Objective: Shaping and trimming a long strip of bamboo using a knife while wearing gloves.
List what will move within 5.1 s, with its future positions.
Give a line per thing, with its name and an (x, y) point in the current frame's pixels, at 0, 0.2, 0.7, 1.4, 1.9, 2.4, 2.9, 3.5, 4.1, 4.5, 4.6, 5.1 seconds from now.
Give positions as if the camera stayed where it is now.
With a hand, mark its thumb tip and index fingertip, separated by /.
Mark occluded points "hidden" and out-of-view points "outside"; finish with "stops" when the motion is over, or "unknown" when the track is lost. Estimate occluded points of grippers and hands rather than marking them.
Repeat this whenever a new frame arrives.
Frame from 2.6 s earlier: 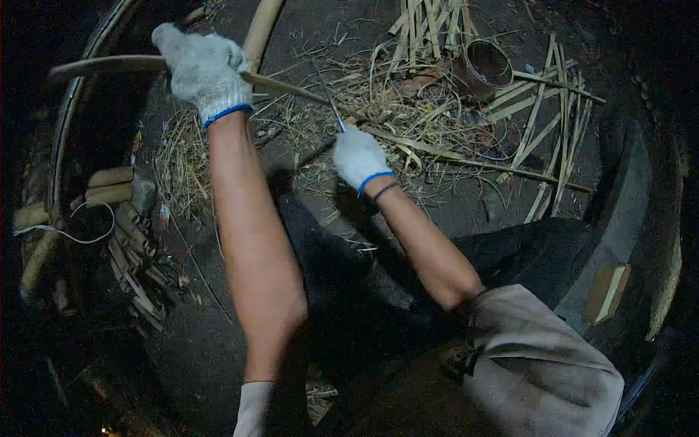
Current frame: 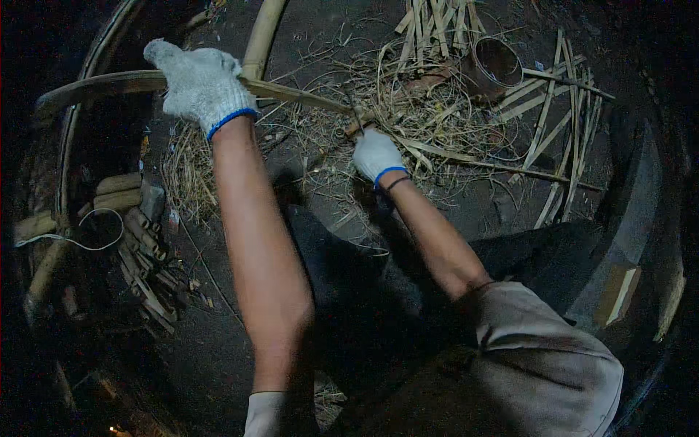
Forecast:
long bamboo strip: (260, 87) (236, 93) (224, 101) (235, 92) (229, 95) (221, 104) (233, 88) (236, 98) (245, 103) (230, 110) (216, 123) (228, 100)
long-bladed knife: (357, 116) (339, 124) (345, 132) (354, 138) (315, 111) (353, 145) (367, 134) (300, 112) (296, 96) (306, 98) (275, 112) (351, 103)
left hand: (205, 74)/(192, 46) (203, 61)/(184, 36) (193, 60)/(167, 47) (143, 48)/(172, 66) (140, 53)/(170, 81) (134, 53)/(168, 68) (149, 66)/(186, 58) (185, 36)/(226, 41) (149, 68)/(168, 68) (128, 102)/(154, 81) (115, 111)/(149, 114) (121, 97)/(158, 93)
right hand: (351, 140)/(356, 140) (349, 147)/(355, 148) (355, 162)/(359, 161) (354, 168)/(361, 168) (333, 149)/(339, 154) (360, 178)/(364, 180) (366, 161)/(377, 168) (318, 154)/(331, 152) (303, 129)/(313, 128) (309, 138)/(319, 141) (294, 151)/(301, 154) (352, 135)/(357, 139)

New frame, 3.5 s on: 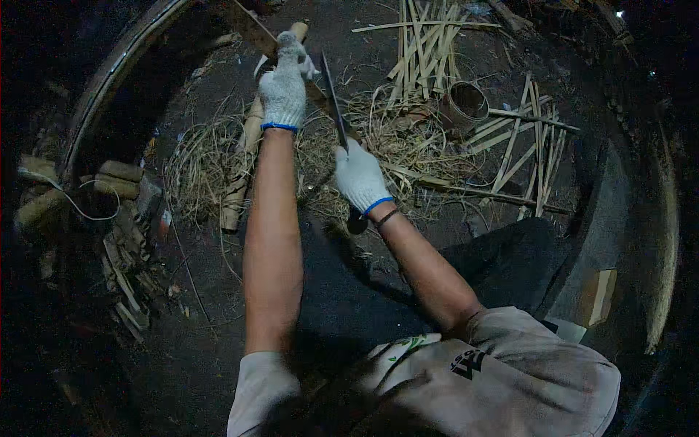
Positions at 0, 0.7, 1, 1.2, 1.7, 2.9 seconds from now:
long bamboo strip: (308, 83) (302, 96) (290, 97) (279, 102) (291, 90) (285, 91)
long-bladed knife: (335, 115) (330, 107) (335, 112) (310, 118) (364, 129) (338, 121)
left hand: (295, 32)/(311, 47) (249, 44)/(254, 54) (223, 60)/(243, 57) (211, 62)/(232, 77) (218, 55)/(244, 66) (221, 47)/(240, 76)
right hand: (343, 145)/(350, 149) (331, 132)/(337, 134) (332, 143)/(338, 148) (319, 150)/(322, 155) (361, 154)/(364, 159) (332, 147)/(339, 149)

